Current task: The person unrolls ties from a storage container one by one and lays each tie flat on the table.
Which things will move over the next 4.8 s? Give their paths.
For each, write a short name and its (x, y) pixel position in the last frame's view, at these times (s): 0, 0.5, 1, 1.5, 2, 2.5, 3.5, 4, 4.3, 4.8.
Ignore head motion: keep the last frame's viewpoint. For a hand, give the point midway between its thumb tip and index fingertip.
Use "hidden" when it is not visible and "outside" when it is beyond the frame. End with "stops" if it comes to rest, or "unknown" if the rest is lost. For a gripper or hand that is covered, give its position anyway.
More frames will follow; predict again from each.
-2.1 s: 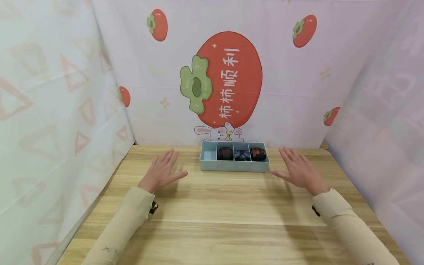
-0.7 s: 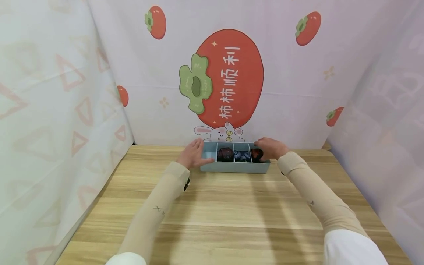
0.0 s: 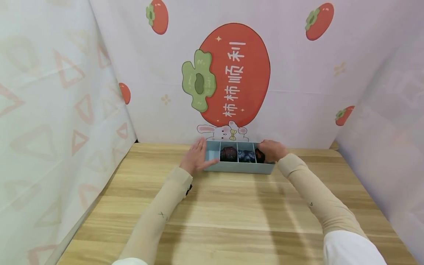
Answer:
black tie with orange flowers: (260, 155) (260, 156) (260, 156) (260, 153) (261, 148) (258, 150) (247, 179) (238, 190) (233, 193) (238, 195)
right hand: (264, 159) (264, 157) (264, 157) (264, 156) (266, 152) (262, 155) (246, 183) (235, 193) (231, 195) (238, 193)

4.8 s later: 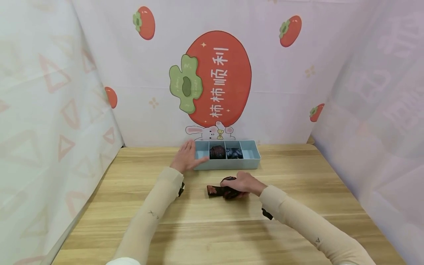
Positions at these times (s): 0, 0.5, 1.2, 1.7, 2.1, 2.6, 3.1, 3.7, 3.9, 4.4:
black tie with orange flowers: (229, 188) (234, 188) (236, 189) (228, 191) (228, 190) (233, 188) (237, 187) (242, 187) (242, 187) (237, 188)
left hand: (200, 149) (202, 160) (219, 188) (218, 194) (218, 194) (216, 194) (213, 193) stops
right hand: (229, 187) (240, 183) (227, 180) (223, 187) (228, 187) (237, 183) (245, 182) (255, 181) (255, 180) (243, 182)

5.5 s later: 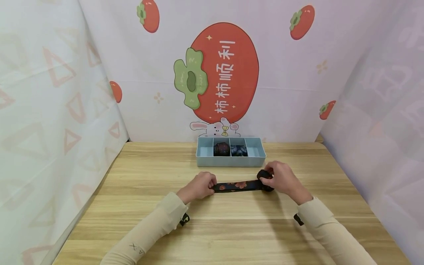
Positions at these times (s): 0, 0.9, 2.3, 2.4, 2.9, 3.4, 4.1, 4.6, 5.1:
black tie with orange flowers: (245, 185) (246, 184) (239, 184) (239, 184) (244, 184) (246, 184) (236, 183) (238, 184) (241, 183)
left hand: (215, 190) (208, 189) (200, 189) (200, 189) (200, 189) (201, 189) (192, 189) stops
right hand: (264, 177) (276, 178) (266, 178) (267, 178) (277, 177) (283, 175) (268, 176) (273, 176) (280, 175)

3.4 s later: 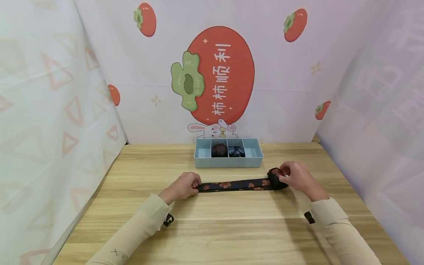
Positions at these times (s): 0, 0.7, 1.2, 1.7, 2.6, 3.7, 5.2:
black tie with orange flowers: (244, 184) (233, 184) (236, 184) (239, 184) (243, 184) (238, 184) (243, 186)
left hand: (199, 190) (191, 190) (189, 190) (190, 190) (189, 190) (183, 189) (179, 190)
right hand: (280, 175) (265, 176) (271, 176) (277, 175) (288, 173) (280, 174) (296, 175)

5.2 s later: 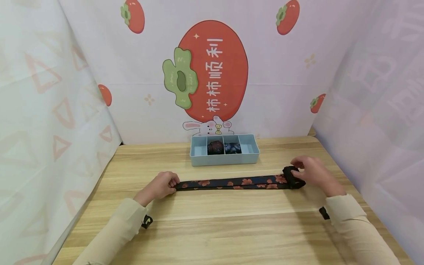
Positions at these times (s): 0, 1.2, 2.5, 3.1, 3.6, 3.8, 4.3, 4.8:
black tie with orange flowers: (240, 183) (235, 185) (232, 185) stops
left hand: (176, 189) (167, 192) (158, 192) (158, 192) (154, 192) (153, 192) (151, 192) (145, 193)
right hand: (293, 170) (290, 174) (294, 175) (294, 178) (307, 176) (306, 175) (296, 174) (307, 175)

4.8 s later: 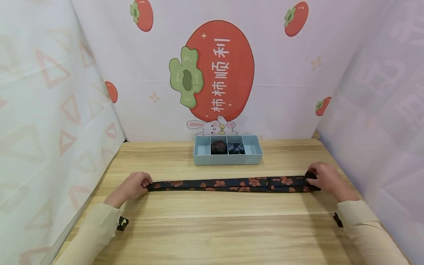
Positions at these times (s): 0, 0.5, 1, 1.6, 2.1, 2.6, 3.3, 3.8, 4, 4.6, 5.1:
black tie with orange flowers: (233, 185) (233, 184) (229, 184) (229, 179) (227, 175) stops
left hand: (148, 190) (140, 191) (138, 191) (139, 183) (140, 178) (152, 166) (201, 139) (210, 144) stops
right hand: (310, 178) (323, 175) (317, 181) (314, 176) (311, 172) (304, 156) (246, 142) (238, 149) stops

